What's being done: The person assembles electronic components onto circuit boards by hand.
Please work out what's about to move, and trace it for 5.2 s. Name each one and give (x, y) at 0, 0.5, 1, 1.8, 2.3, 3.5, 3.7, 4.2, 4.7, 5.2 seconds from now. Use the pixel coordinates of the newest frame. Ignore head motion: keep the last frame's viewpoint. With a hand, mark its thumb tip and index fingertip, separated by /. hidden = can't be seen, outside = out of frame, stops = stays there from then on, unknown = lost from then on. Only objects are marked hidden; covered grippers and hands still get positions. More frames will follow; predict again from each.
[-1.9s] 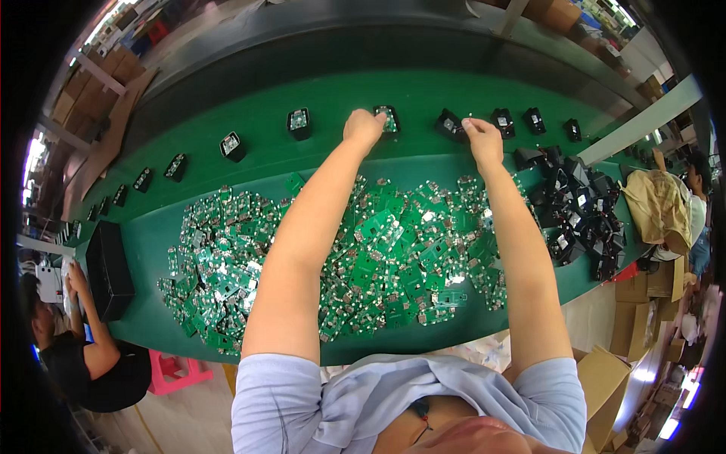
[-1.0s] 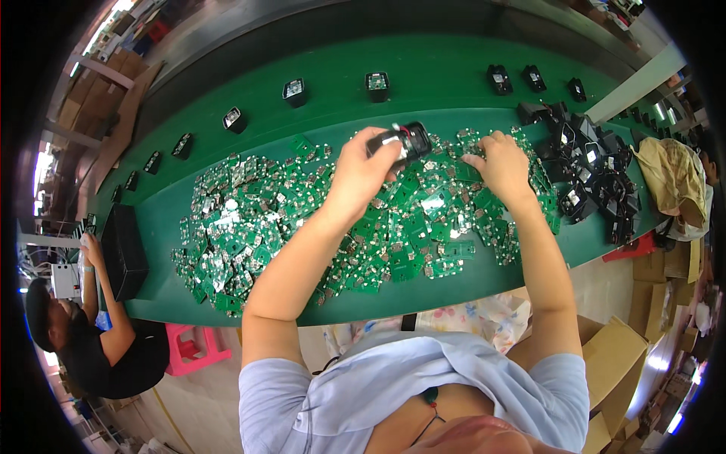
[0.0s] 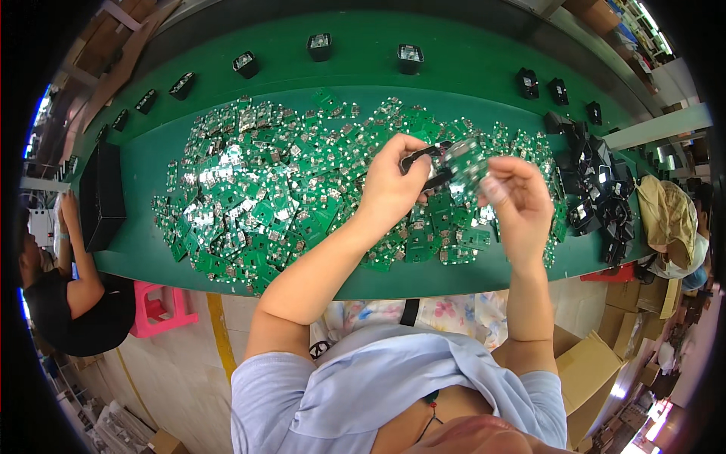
black plastic casing: (427, 166) (425, 168) (434, 171) (441, 191) (438, 177) (440, 185) (442, 185) (444, 172) (459, 178) (463, 173)
green circuit board: (466, 162) (456, 163) (456, 166) (468, 196) (457, 177) (463, 181) (460, 181) (456, 167) (447, 212) (478, 184)
left hand: (428, 158)/(427, 151) (434, 159)/(431, 152) (449, 171)/(439, 159) (462, 184)/(468, 174) (449, 177)/(459, 151) (456, 177)/(461, 156) (456, 179)/(461, 157) (453, 172)/(451, 141) (460, 192)/(462, 171) (466, 182)/(466, 160)
right hand: (489, 178)/(494, 155) (471, 170)/(481, 148) (470, 185)/(483, 159) (472, 189)/(482, 182) (474, 199)/(479, 191) (478, 197)/(487, 167) (481, 192)/(469, 178) (467, 175)/(467, 163) (473, 217)/(473, 202) (482, 198)/(486, 188)

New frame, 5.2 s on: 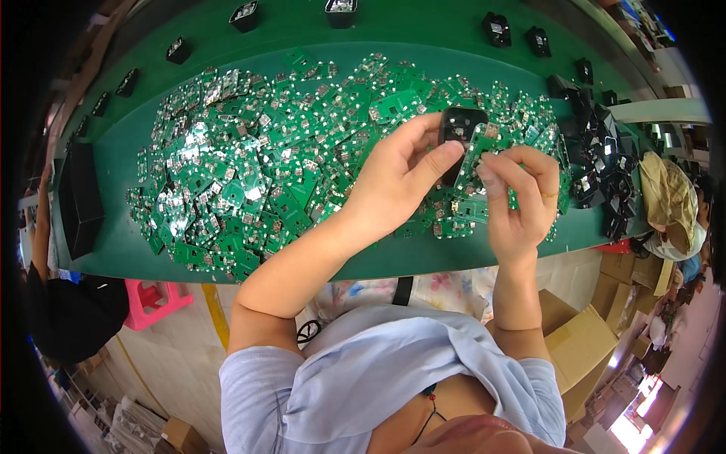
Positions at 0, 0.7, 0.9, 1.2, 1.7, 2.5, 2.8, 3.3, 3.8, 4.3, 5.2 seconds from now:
black plastic casing: (459, 138) (468, 118) (478, 63) (470, 21) (423, 2) (400, 2) stops
black plastic casing: (496, 30) (496, 30) (496, 30) (496, 30) (479, 28) (467, 38) (483, 53) (444, 131) (431, 133) (431, 142) (435, 150)
green circuit board: (478, 153) (471, 115) (472, 75) (466, 33) (441, 18) outside stops
green circuit board: hidden hidden hidden hidden hidden hidden hidden (498, 109) (503, 107) (479, 148) (469, 148)
left hand: (462, 149)/(461, 123) (463, 128)/(459, 95) (464, 80)/(464, 56) (463, 30)/(458, 26) outside (465, 29)/(447, 15) (475, 57)/(457, 44) (440, 124)/(441, 103) (428, 121)/(426, 112) (439, 132)/(437, 119) (459, 147)/(447, 130)
right hand: (481, 167)/(487, 157) (484, 145)/(482, 119) (488, 91)/(497, 55) (471, 43)/(470, 32) (472, 27)/(491, 21) (485, 40)/(486, 29) (508, 45)/(506, 30) (497, 109)/(500, 95) (514, 120)/(521, 101) (489, 177)/(508, 149) (480, 172)/(496, 149)

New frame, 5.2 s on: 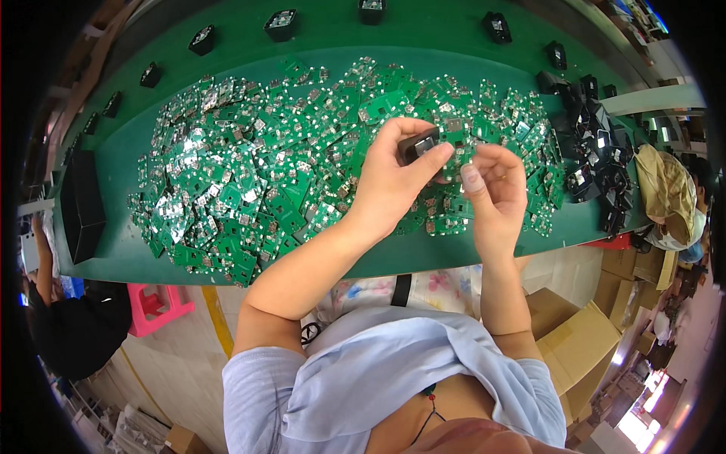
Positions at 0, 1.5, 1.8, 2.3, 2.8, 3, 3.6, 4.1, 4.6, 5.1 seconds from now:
black plastic casing: (422, 149) (429, 159) (427, 164) (424, 164) (429, 155) (428, 157) (425, 161) (433, 160) (431, 147) (458, 147)
green circuit board: (456, 145) (456, 164) (462, 170) (454, 169) (453, 148) (452, 148) (450, 144) (454, 151) (450, 139) (445, 180)
left hand: (446, 144)/(435, 129) (443, 154)/(442, 130) (448, 159)/(456, 144) (452, 161)/(453, 151) (447, 157)/(445, 122) (445, 157)/(446, 125) (445, 156)/(446, 123) (447, 160)/(447, 127) (445, 153)/(441, 114) (442, 160)/(449, 132)
right hand: (468, 168)/(483, 144) (469, 151)/(474, 143) (471, 156)/(481, 134) (459, 166)/(466, 152) (472, 167)/(482, 160) (467, 169)/(476, 160) (464, 169)/(464, 156) (476, 163)/(466, 139) (461, 152)/(465, 129) (473, 187)/(484, 165)

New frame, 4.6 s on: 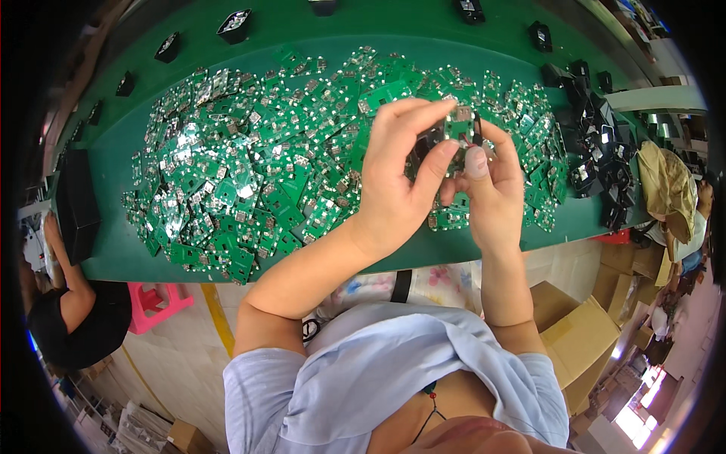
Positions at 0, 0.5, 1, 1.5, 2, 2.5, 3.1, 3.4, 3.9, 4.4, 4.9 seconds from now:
black plastic casing: (439, 142) (466, 142) (463, 151) (461, 145) (461, 145) (462, 136) (454, 128) (461, 62) (381, 8) outside outside
black plastic casing: (470, 10) (470, 10) (470, 10) (470, 10) (470, 10) (470, 10) (470, 10) (470, 10) outside (441, 12) (443, 90)
green circuit board: (459, 134) (453, 177) (454, 177) (483, 146) (466, 137) (463, 126) (455, 122) (462, 56) (381, 4) outside outside
left hand: (452, 147)/(449, 107) (448, 154)/(455, 124) (456, 158)/(456, 129) (472, 161)/(458, 117) (470, 160)/(453, 116) (445, 135)/(449, 113) (448, 133)/(443, 108) (451, 63)/(446, 42) outside/(365, 5) (440, 20)/(431, 9) (429, 90)/(426, 77)
right hand: (469, 146)/(472, 122) (480, 183)/(492, 160) (475, 192)/(464, 176) (493, 159)/(491, 149) (482, 163)/(474, 141) (462, 153)/(457, 134) (457, 147)/(459, 115) (454, 80)/(459, 52) (434, 7)/(438, 0) (469, 18)/(463, 4) (481, 133)/(486, 108)

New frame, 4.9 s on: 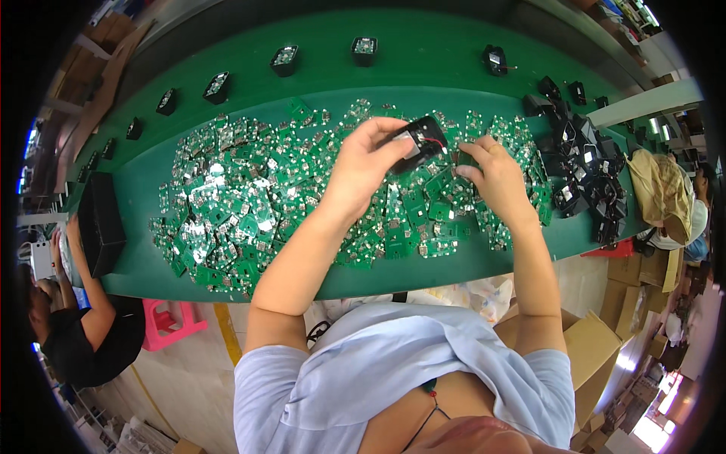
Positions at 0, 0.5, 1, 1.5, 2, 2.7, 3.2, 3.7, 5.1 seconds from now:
black plastic casing: (415, 143) (436, 185) (432, 207) (425, 185) (420, 190) (413, 195) (418, 189) (421, 194) (407, 197)
green circuit board: hidden hidden hidden (462, 187) (443, 172) (439, 191) (448, 179) (445, 186) (431, 177)
left hand: (410, 138)/(409, 126) (425, 178)/(425, 168) (428, 200)/(421, 188) (419, 181)/(413, 172) (428, 184)/(419, 169) (434, 197)/(426, 180) (436, 197)/(441, 188) (432, 194)/(433, 182) (426, 189)/(416, 162)
right hand: (464, 167)/(468, 145) (478, 171)/(471, 165) (465, 201)/(459, 188) (490, 201)/(485, 191) (472, 191)/(468, 184) (448, 202)/(460, 182) (455, 198)/(458, 193) (456, 205)/(464, 200) (455, 194)/(466, 167)

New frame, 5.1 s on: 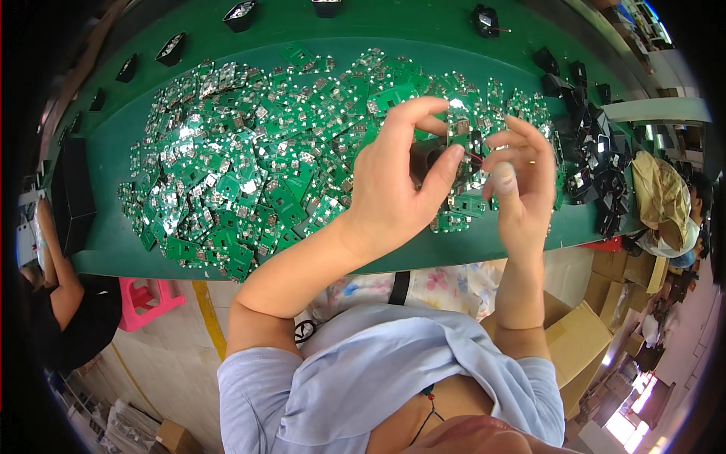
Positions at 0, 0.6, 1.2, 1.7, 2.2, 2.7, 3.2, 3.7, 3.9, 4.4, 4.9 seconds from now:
black plastic casing: (431, 159) (442, 152) (447, 138) (451, 153) (458, 144) (460, 135) (469, 49) (392, 5) outside stops
black plastic casing: (485, 20) (485, 20) (485, 20) (485, 20) (485, 20) (485, 20) (485, 20) (450, 17) (465, 16) (506, 67) (437, 113)
green circuit board: (459, 138) (461, 140) (476, 170) (457, 188) (481, 151) (471, 130) (473, 41) (394, 0) outside stops
left hand: (453, 151)/(445, 119) (456, 152)/(456, 116) (441, 134)/(448, 113) (454, 168)/(448, 137) (461, 154)/(439, 134) (467, 156)/(437, 127) (460, 50)/(456, 34) (394, 4)/(380, 6) outside (488, 65)/(483, 55) (421, 102)/(421, 98)
right hand: (486, 162)/(500, 133) (467, 148)/(463, 134) (494, 181)/(512, 160) (453, 197)/(456, 183) (475, 167)/(487, 155) (475, 156)/(478, 140) (467, 67)/(470, 45) (464, 24)/(466, 25) (481, 22)/(478, 20) (518, 81)/(519, 62) (492, 99)/(475, 78)

